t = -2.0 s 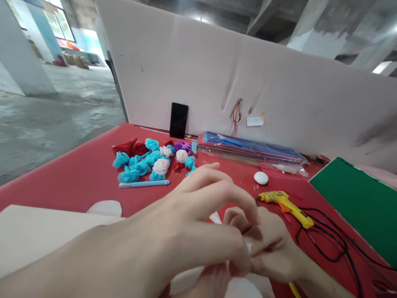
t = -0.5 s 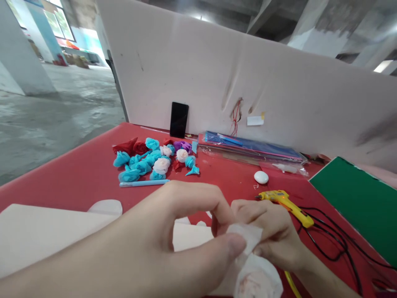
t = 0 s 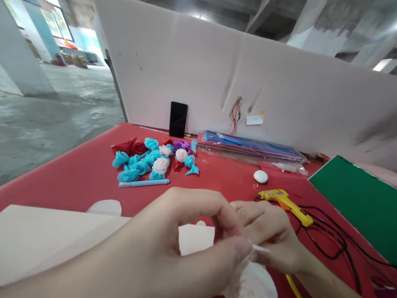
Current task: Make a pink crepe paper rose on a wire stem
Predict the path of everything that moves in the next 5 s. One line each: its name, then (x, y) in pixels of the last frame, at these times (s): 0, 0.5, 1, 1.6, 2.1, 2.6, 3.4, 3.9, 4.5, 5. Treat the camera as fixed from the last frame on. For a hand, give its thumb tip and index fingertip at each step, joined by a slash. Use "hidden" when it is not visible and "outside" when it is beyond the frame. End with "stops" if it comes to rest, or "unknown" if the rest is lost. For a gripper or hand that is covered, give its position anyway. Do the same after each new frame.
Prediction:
pink crepe paper rose on a wire stem: (254, 281) (250, 281) (249, 281) (246, 278) (233, 267) (216, 233) (222, 218) (216, 219) (219, 216) (231, 180)
left hand: (248, 235)/(233, 257) (247, 231)/(235, 264) (254, 234)/(238, 265) (226, 235)/(236, 248) (214, 224)/(237, 245) unknown
right hand: (248, 267)/(240, 275) (249, 267)/(243, 279) (247, 270)/(236, 276) (246, 256)/(230, 266) (238, 250)/(235, 263) (229, 232)/(222, 242) (227, 219)/(230, 240) (231, 221)/(227, 241) (225, 220)/(218, 232) (238, 197)/(244, 219)

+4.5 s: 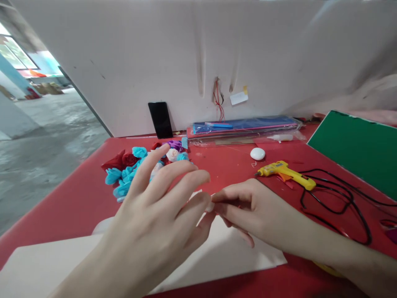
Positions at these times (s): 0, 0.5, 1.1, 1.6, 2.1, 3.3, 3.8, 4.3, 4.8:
pink crepe paper rose on a wire stem: (208, 208) (211, 169) (208, 179) (203, 181) (205, 179) (202, 181) (200, 177) (207, 180) (206, 185)
left hand: (205, 202)/(205, 204) (209, 205)/(210, 228) (221, 201)/(220, 201) (219, 193)/(219, 201) (213, 186)/(215, 193) (209, 187)/(214, 188) (209, 185)/(207, 195) (211, 190)/(213, 194) (213, 197)/(210, 201)
right hand: (216, 210)/(210, 223) (222, 184)/(231, 205) (230, 197)/(216, 191) (222, 199)/(211, 188) (225, 190)/(214, 189) (218, 193)/(217, 210) (215, 197)/(212, 205) (214, 191)/(223, 216) (212, 198)/(225, 224)

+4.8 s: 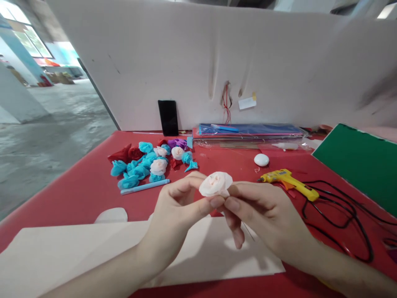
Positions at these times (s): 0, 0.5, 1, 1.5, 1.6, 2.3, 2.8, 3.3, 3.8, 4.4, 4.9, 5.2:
pink crepe paper rose on a wire stem: (216, 185) (243, 224) (239, 250) (230, 255) (226, 258) (219, 257) (239, 253) (238, 235) (229, 204) (226, 204) (228, 192) (227, 176)
left hand: (223, 197)/(218, 201) (219, 202)/(234, 215) (230, 215)/(235, 234) (230, 237)/(229, 252) (230, 231)/(229, 251) (226, 234)/(220, 253) (207, 192)/(226, 231) (208, 193)/(218, 206) (205, 182)/(220, 187) (207, 189)/(223, 195) (221, 202)/(232, 211) (219, 190)/(224, 196)
right hand: (221, 198)/(232, 225) (246, 213)/(231, 209) (239, 218)/(228, 216) (242, 229)/(228, 230) (240, 232)/(227, 233) (237, 229)/(226, 234) (230, 225)/(224, 226) (231, 228)/(217, 228) (222, 212)/(223, 227) (226, 210)/(224, 227) (222, 202)/(221, 230) (224, 189)/(225, 212)

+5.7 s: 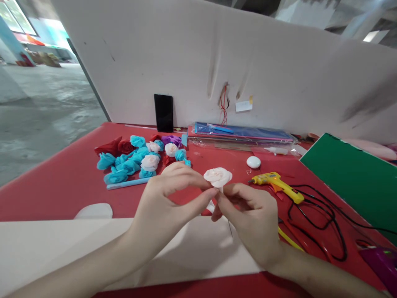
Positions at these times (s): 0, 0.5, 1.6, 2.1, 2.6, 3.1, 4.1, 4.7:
pink crepe paper rose on a wire stem: (218, 178) (216, 179) (215, 183) (221, 203) (222, 239) (225, 234) (223, 227) (225, 212)
left hand: (215, 188)/(215, 195) (211, 186)/(211, 195) (210, 192)/(217, 194) (203, 199)/(221, 212) (208, 207)/(224, 232) (204, 194)/(212, 232) (209, 192)/(221, 222) (206, 187)/(220, 203)
right hand: (213, 192)/(216, 207) (210, 194)/(212, 208) (213, 197)/(208, 213) (223, 207)/(216, 218) (227, 221)/(216, 224) (229, 217)/(220, 222) (221, 217)/(211, 216) (223, 209)/(211, 205)

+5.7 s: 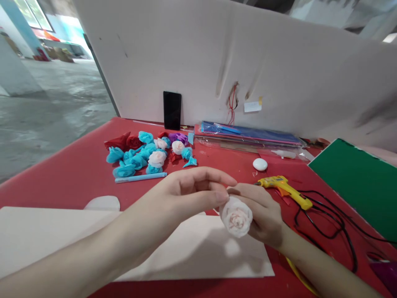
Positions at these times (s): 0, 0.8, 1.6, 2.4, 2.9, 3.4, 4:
pink crepe paper rose on a wire stem: (236, 217) (237, 216) (235, 216) (232, 213) (218, 209) (209, 206) (207, 212)
left hand: (232, 191)/(238, 188) (217, 178)/(239, 185) (210, 191)/(237, 184) (203, 175)/(225, 170) (181, 173)/(201, 169) (163, 193)/(168, 201) (153, 213)/(164, 217)
right hand: (232, 212)/(222, 209) (232, 212)/(225, 209) (232, 211)/(224, 208) (230, 211)/(222, 207) (225, 211)/(213, 208) (215, 208)/(207, 209) (214, 214)/(203, 211)

